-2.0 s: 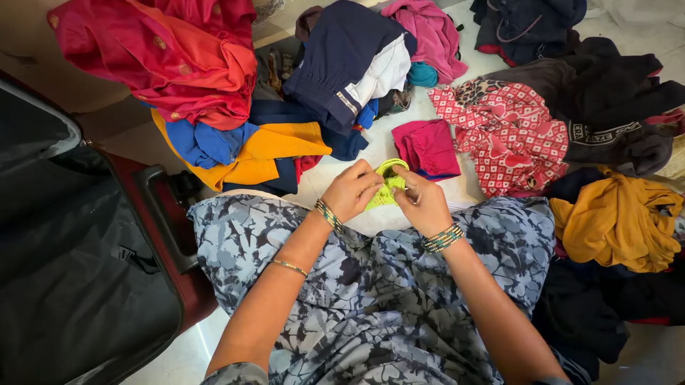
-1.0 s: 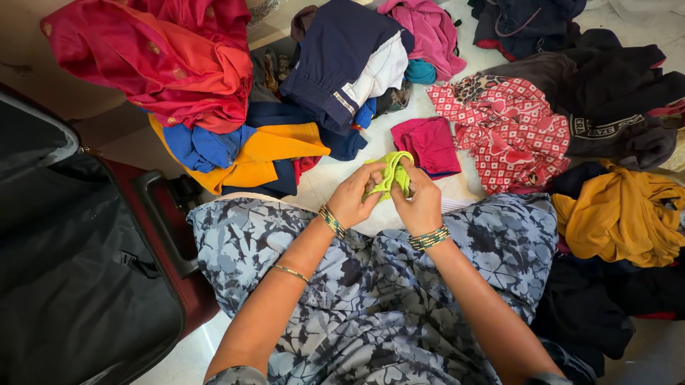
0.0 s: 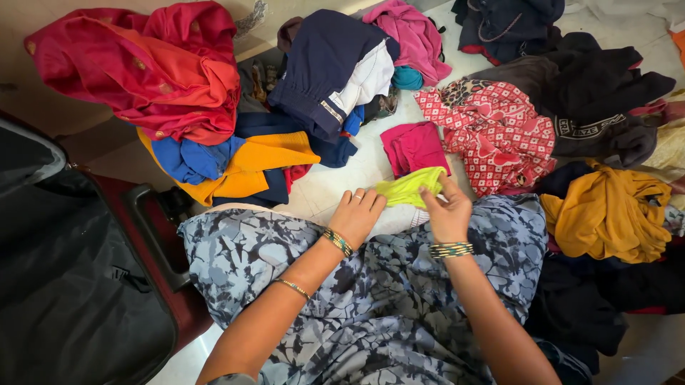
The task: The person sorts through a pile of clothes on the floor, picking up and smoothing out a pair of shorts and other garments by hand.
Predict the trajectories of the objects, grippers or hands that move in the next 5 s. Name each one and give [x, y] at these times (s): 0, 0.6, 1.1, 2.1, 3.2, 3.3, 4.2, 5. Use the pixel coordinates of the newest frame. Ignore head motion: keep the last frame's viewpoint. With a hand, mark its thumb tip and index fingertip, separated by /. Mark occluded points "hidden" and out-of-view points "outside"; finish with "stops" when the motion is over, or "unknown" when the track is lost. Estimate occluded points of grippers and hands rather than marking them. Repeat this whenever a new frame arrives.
small neon yellow-green shorts: [410, 187] [430, 116] [417, 143] [419, 137] [418, 144] stops
navy shorts with white pockets: [335, 71] [335, 71] [335, 71] [335, 71] [335, 71] [335, 71] [390, 193] [386, 232]
left hand: [369, 213]/[379, 199] [369, 190]/[374, 178] [372, 190]/[377, 177] [373, 191]/[378, 182] [358, 190]/[350, 168] [348, 191]/[337, 162] [356, 215]/[346, 159] [349, 218]/[359, 193]
right hand: [421, 188]/[432, 171] [440, 144]/[456, 143] [434, 161]/[447, 170] [393, 154]/[404, 124] [313, 141]/[330, 91] [313, 133]/[320, 77] [417, 199]/[424, 149] [411, 206]/[406, 191]

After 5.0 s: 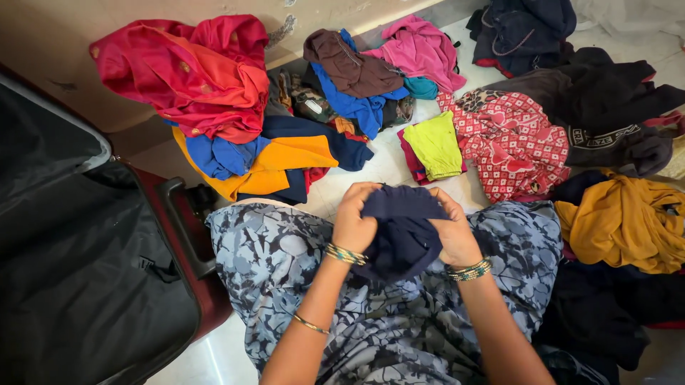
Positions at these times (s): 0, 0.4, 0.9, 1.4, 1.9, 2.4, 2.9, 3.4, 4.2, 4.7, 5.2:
navy shorts with white pockets: [401, 230] [415, 219] [406, 234] [438, 222] [415, 201] [402, 192] [413, 231] [419, 217] [414, 218] [408, 218] [384, 235]
left hand: [367, 211]/[377, 187] [402, 233]/[394, 198] [374, 212]/[379, 194] [402, 227]/[368, 172] [374, 203]/[362, 190] [405, 215]/[400, 185] [382, 201]/[380, 188] [389, 220]/[384, 194] [399, 220]/[385, 186] [377, 221]/[380, 191] [358, 194]/[389, 183]
right hand: [427, 203]/[423, 189] [444, 215]/[443, 189] [418, 245]/[412, 237] [465, 208]/[446, 197] [464, 202]/[446, 191] [403, 221]/[424, 170] [429, 230]/[417, 194] [440, 202]/[445, 191] [441, 198]/[436, 184] [419, 201]/[421, 186] [395, 207]/[393, 177]

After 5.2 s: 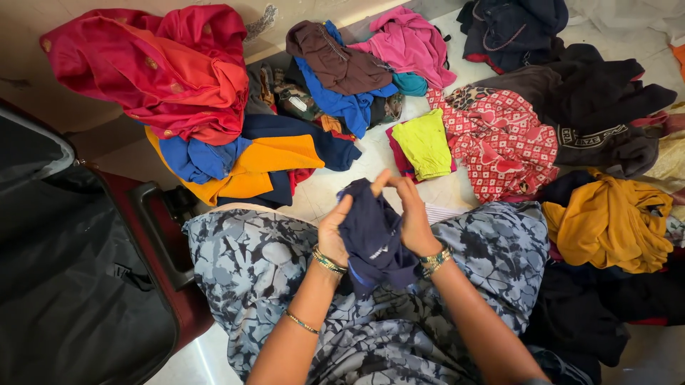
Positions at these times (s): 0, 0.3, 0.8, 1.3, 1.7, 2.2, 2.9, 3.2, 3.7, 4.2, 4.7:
navy shorts with white pockets: [374, 237] [347, 225] [350, 235] [354, 220] [368, 210] [394, 207] [397, 210] [385, 216] [414, 225] [421, 218] [402, 196]
left hand: [347, 198]/[379, 186] [297, 183]/[322, 152] [308, 191]/[340, 165] [331, 204]/[352, 166] [370, 198]/[376, 195] [367, 227]/[343, 191] [339, 173]/[350, 176] [433, 255]/[437, 240] [359, 222]/[369, 217] [394, 207]/[393, 199] [338, 213]/[358, 179]
right hand: [385, 211]/[383, 180] [379, 247]/[378, 228] [379, 234]/[379, 236] [437, 193]/[441, 180] [392, 210]/[399, 202] [425, 206]/[435, 205] [489, 183]/[490, 185] [457, 192]/[436, 191] [451, 230]/[445, 217] [441, 229]/[446, 187] [485, 226]/[471, 180]

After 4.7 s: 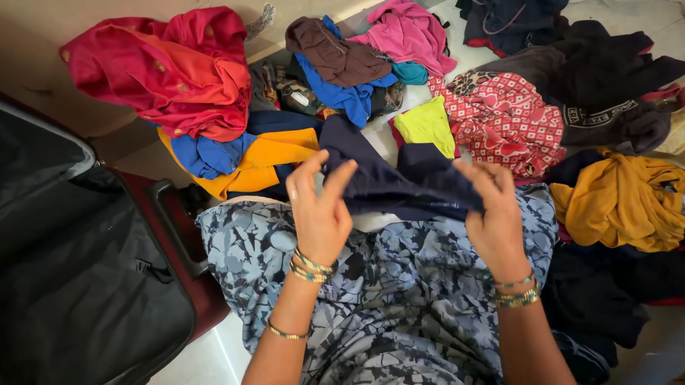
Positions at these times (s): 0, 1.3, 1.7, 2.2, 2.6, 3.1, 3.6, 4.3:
navy shorts with white pockets: [396, 180] [415, 224] [415, 175] [389, 225] [388, 223] [399, 177] [424, 154] [390, 147]
left hand: [333, 200]/[349, 164] [339, 225]/[369, 200] [318, 193]/[333, 142] [362, 311]/[345, 273] [340, 282]/[357, 266] [354, 160]/[360, 146] [369, 134]/[374, 116] [374, 145]/[369, 127]
right hand: [482, 208]/[465, 161] [479, 242]/[461, 220] [514, 201]/[488, 166] [437, 292]/[442, 263] [398, 315]/[384, 263] [468, 217]/[415, 206] [460, 148]/[444, 114] [442, 131]/[438, 83]

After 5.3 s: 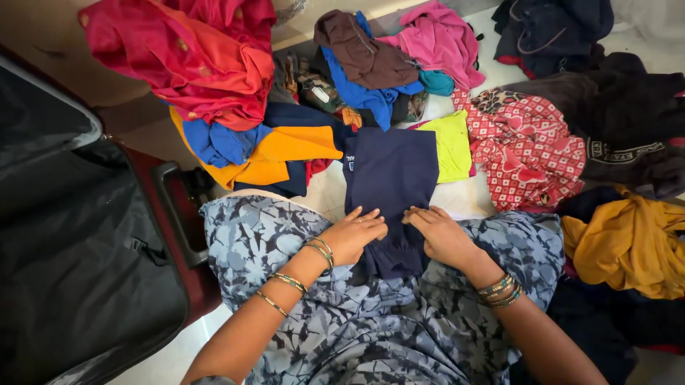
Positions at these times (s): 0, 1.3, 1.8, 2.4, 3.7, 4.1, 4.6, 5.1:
navy shorts with white pockets: [391, 198] [487, 244] [466, 204] [434, 196] [433, 193] [436, 196] [429, 196] [430, 194]
left hand: [360, 240]/[377, 238] [407, 242]/[414, 223] [376, 188]/[374, 180] [371, 168]/[363, 156] [379, 162]/[381, 149] [374, 171]/[382, 163] [375, 170]/[366, 179] [379, 157]/[381, 158]
right hand: [431, 237]/[408, 221] [570, 259]/[568, 237] [555, 198]/[560, 185] [510, 181]/[520, 177] [492, 182]/[495, 164] [508, 190]/[512, 181] [490, 188]/[489, 181] [497, 172]/[498, 168]

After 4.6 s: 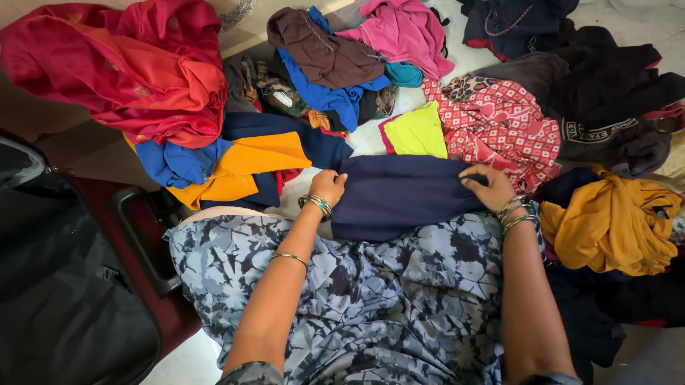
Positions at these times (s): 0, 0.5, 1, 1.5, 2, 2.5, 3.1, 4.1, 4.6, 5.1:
navy shorts with white pockets: [405, 194] [405, 191] [402, 189] [396, 188] [411, 207] [395, 227] [389, 241] [383, 229] [378, 217] [375, 216]
left hand: [347, 172]/[339, 181] [349, 159]/[351, 160] [353, 151]/[354, 143] [357, 156]/[362, 149] [363, 202]/[357, 185] [320, 203]/[331, 197] [402, 294]/[433, 268] [347, 246]/[317, 213] [339, 228]/[329, 216] [346, 223]/[342, 212]
right hand: [464, 180]/[463, 173] [470, 163]/[471, 158] [478, 166]/[469, 156] [440, 175]/[448, 159] [469, 211]/[478, 194] [442, 298]/[424, 274] [454, 234]/[411, 214] [370, 276]/[354, 244] [385, 237]/[377, 214] [378, 234]/[375, 212]

